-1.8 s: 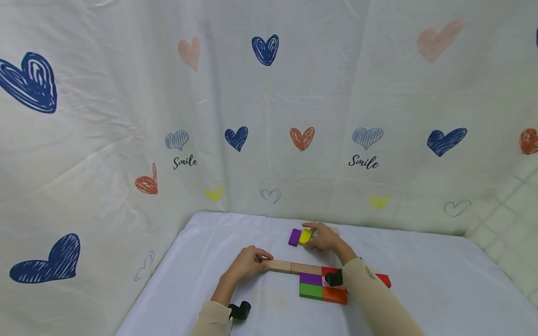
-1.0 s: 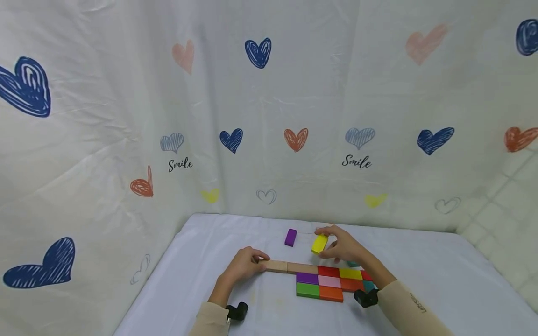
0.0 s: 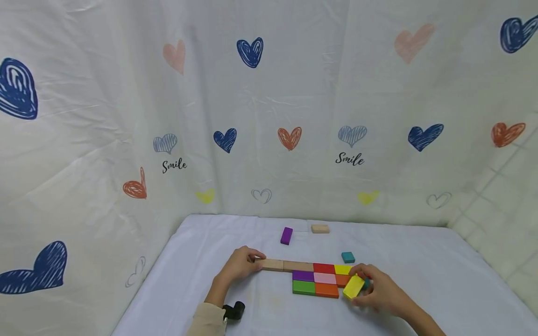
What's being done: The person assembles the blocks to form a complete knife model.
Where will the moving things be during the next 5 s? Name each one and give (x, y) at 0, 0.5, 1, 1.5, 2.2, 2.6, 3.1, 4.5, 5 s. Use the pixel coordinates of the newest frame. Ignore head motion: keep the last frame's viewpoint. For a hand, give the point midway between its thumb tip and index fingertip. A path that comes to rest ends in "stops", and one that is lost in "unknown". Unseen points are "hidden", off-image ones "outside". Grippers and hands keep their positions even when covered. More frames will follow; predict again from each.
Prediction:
yellow rectangular block: (354, 287) (353, 296) (355, 299) (354, 300) (352, 294) stops
right hand: (357, 289) (357, 299) (360, 301) (363, 301) (364, 298) (364, 296) (364, 297) (306, 239) (296, 238)

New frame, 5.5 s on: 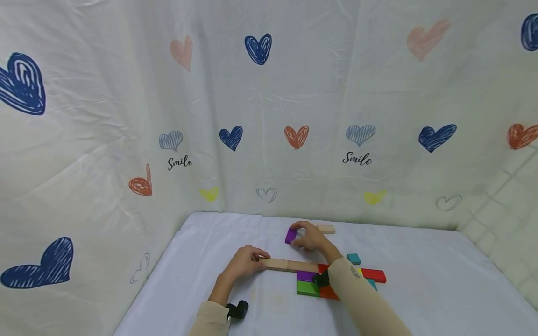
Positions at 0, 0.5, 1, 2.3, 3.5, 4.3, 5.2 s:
purple rectangular block: (291, 236) (291, 241) (291, 244) (312, 246) (327, 291) (312, 300) (313, 303)
right hand: (298, 237) (304, 237) (302, 244) (324, 248) (338, 293) (325, 302) (327, 309)

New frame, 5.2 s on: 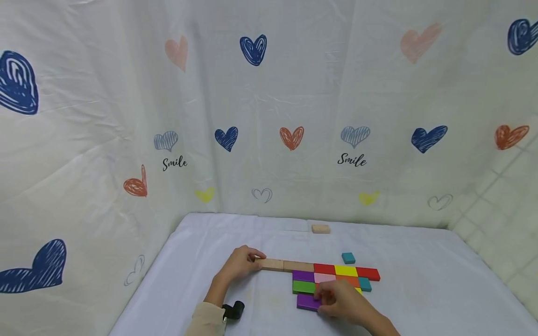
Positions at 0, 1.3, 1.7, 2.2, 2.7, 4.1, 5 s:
short natural wood block: (320, 229) (320, 229) (320, 229) (320, 229) (320, 229) (326, 235) (334, 268)
right hand: (322, 308) (322, 298) (338, 259) (333, 230) (332, 228) (333, 236) (341, 270)

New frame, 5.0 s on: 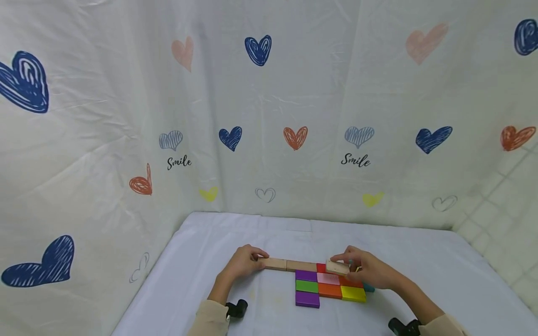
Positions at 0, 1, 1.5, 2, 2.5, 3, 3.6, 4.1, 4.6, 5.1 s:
short natural wood block: (337, 268) (336, 304) (334, 303) stops
small teal square block: (351, 258) (351, 258) (351, 258) (351, 258) (351, 258) (351, 258) (351, 258) (351, 259) (355, 253) (363, 255)
right hand: (344, 270) (346, 307) (345, 307) (346, 308) (344, 308) (347, 300) (363, 257) (359, 259) (361, 256) (369, 258)

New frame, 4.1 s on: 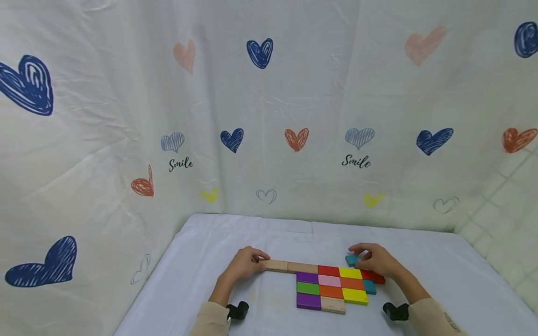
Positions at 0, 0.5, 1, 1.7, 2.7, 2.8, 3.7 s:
small teal square block: (352, 260) (356, 255) (365, 257) (372, 279) (357, 308) stops
right hand: (360, 261) (362, 257) (370, 260) (376, 280) (362, 311) stops

